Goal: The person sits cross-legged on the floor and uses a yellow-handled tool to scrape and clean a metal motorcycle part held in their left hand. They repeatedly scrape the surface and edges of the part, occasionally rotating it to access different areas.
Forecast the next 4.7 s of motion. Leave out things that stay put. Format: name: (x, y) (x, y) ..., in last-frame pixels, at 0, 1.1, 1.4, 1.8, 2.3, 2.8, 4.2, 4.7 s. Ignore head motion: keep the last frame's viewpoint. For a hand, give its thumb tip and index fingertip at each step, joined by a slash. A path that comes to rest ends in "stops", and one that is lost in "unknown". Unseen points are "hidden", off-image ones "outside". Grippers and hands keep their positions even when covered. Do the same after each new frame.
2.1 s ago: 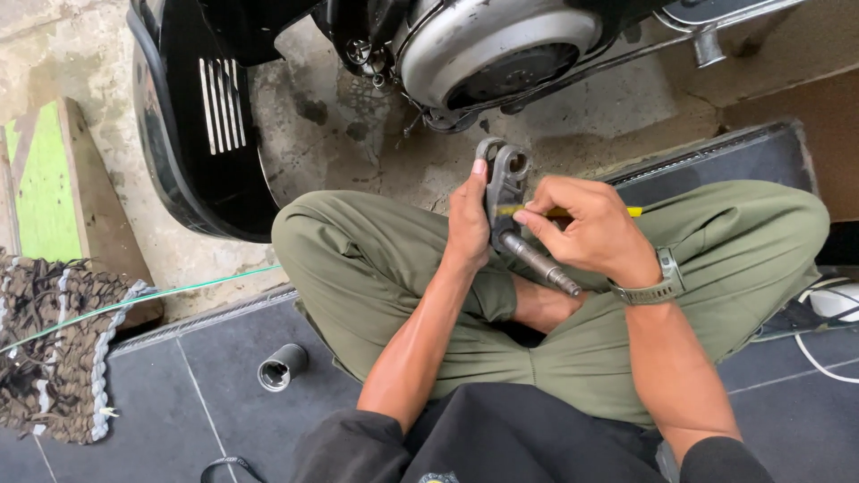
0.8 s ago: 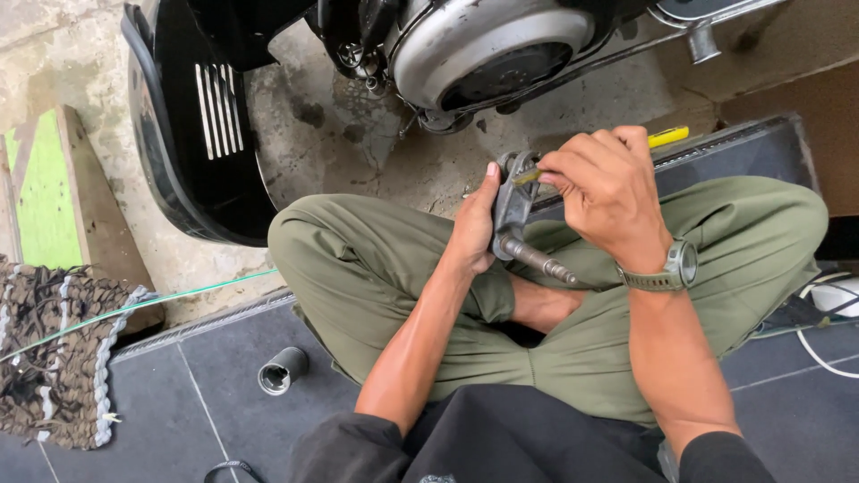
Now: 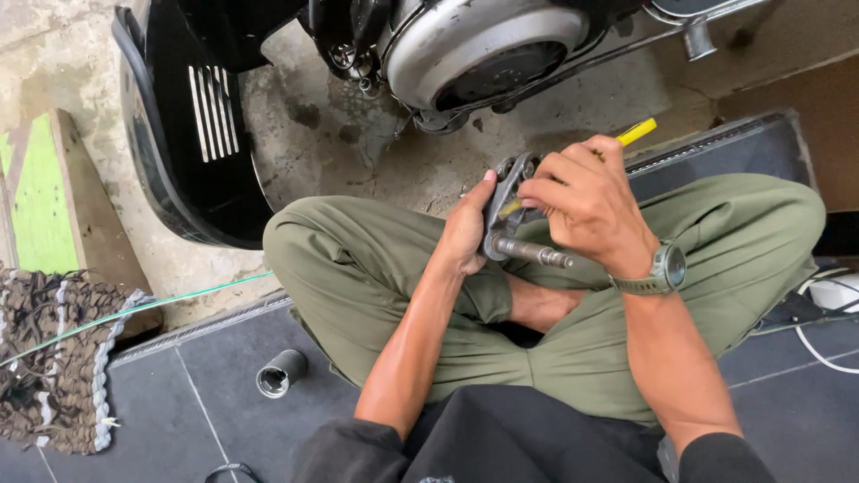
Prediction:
yellow-handled cleaning brush: (578, 168) (589, 156) (577, 167) (593, 158) (604, 153) (603, 152) (607, 146) (603, 157)
left hand: (497, 169)/(513, 188) (494, 171)/(508, 175) (495, 173)/(508, 176) (498, 165)/(505, 162) (487, 167)/(484, 141) (481, 173)/(469, 137) (481, 175)/(472, 138) (488, 178)/(478, 141)
right hand: (515, 195)/(527, 195) (521, 178)/(533, 177) (513, 190)/(525, 193) (525, 175)/(537, 178) (532, 170)/(544, 174) (532, 161)/(542, 169) (535, 153)/(545, 159) (530, 169)/(541, 170)

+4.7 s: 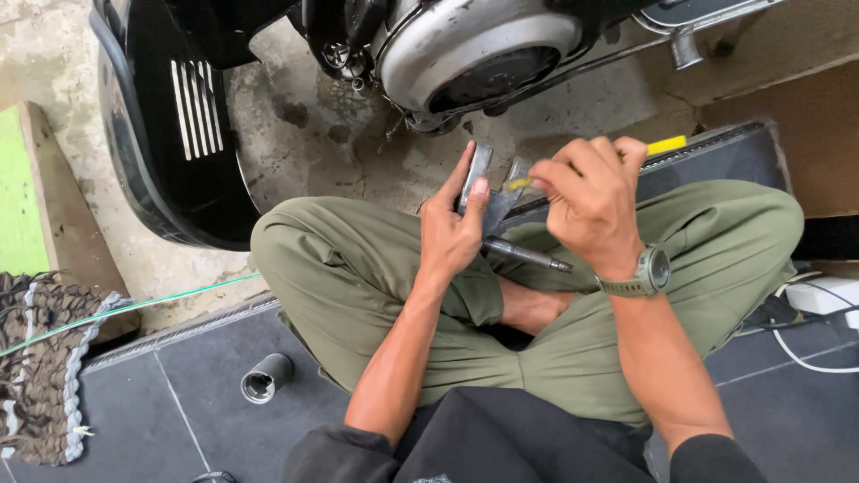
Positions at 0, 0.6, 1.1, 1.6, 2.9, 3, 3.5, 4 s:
yellow-handled cleaning brush: (596, 164) (595, 165) (580, 171) (588, 162) (559, 172) (570, 168) (544, 183) (566, 172)
left hand: (482, 183)/(472, 145) (463, 174)/(466, 144) (456, 165)/(473, 170) (460, 166)/(470, 164) (430, 170)/(470, 148) (432, 166)/(472, 143) (433, 171)/(472, 150) (433, 171)/(470, 151)
right hand: (525, 175)/(535, 176) (528, 171)/(537, 175) (512, 183)/(525, 184) (523, 172)/(532, 173) (500, 182)/(515, 187) (510, 179)/(525, 181) (485, 199)/(504, 199) (510, 183)/(529, 181)

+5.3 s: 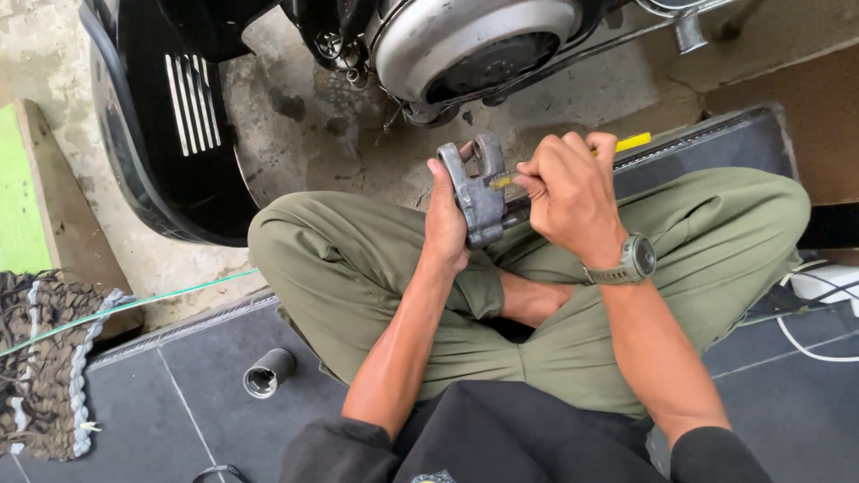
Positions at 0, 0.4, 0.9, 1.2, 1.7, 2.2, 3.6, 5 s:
gray forked metal motorcycle part with shaft: (481, 200) (481, 198) (477, 195) (478, 193) (476, 194) (475, 193) (465, 189) (462, 186)
yellow-handled cleaning brush: (570, 161) (569, 163) (537, 192) (542, 187) (555, 174) (556, 176) (542, 189) (527, 198)
left hand: (432, 157)/(473, 141) (428, 160)/(467, 142) (427, 158)/(463, 144) (428, 158)/(466, 143) (422, 154)/(465, 140) (423, 154)/(464, 140) (412, 159)/(451, 143) (402, 162)/(436, 138)
right hand: (510, 177)/(533, 175) (508, 183)/(532, 182) (478, 219)/(504, 218) (482, 209)/(508, 213) (492, 200)/(518, 200) (494, 203)/(519, 201) (483, 214)/(510, 214) (470, 223)/(494, 222)

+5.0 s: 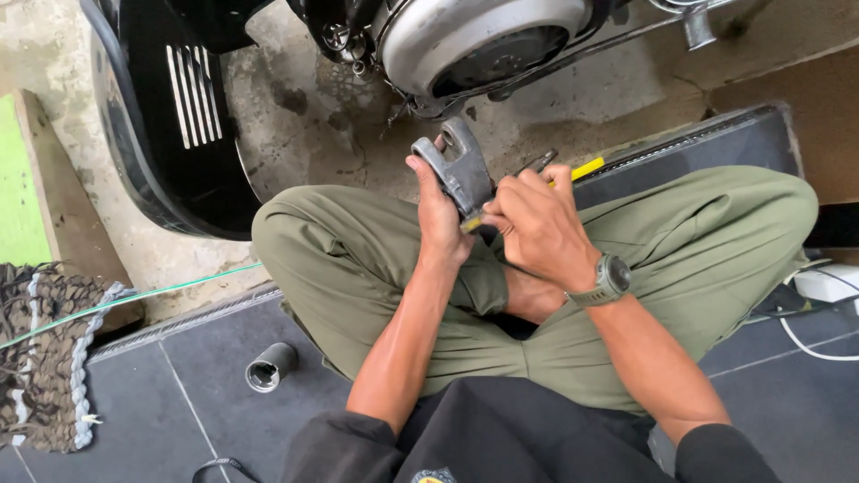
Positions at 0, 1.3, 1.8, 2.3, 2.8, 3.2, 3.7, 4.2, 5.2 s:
yellow-handled cleaning brush: (533, 195) (555, 182) (532, 198) (537, 199) (553, 202) (527, 233) (524, 240) (537, 228) (544, 222)
left hand: (407, 158)/(441, 134) (397, 159)/(438, 134) (399, 160)/(437, 137) (401, 159)/(440, 136) (396, 162)/(434, 136) stops
right hand: (475, 220)/(499, 219) (492, 204)/(515, 204) (476, 223)/(498, 220) (478, 224)/(500, 219) (498, 207)/(519, 205) (479, 229)/(496, 226) (482, 232)/(495, 233) (490, 218)/(505, 216) (499, 211)/(514, 211)

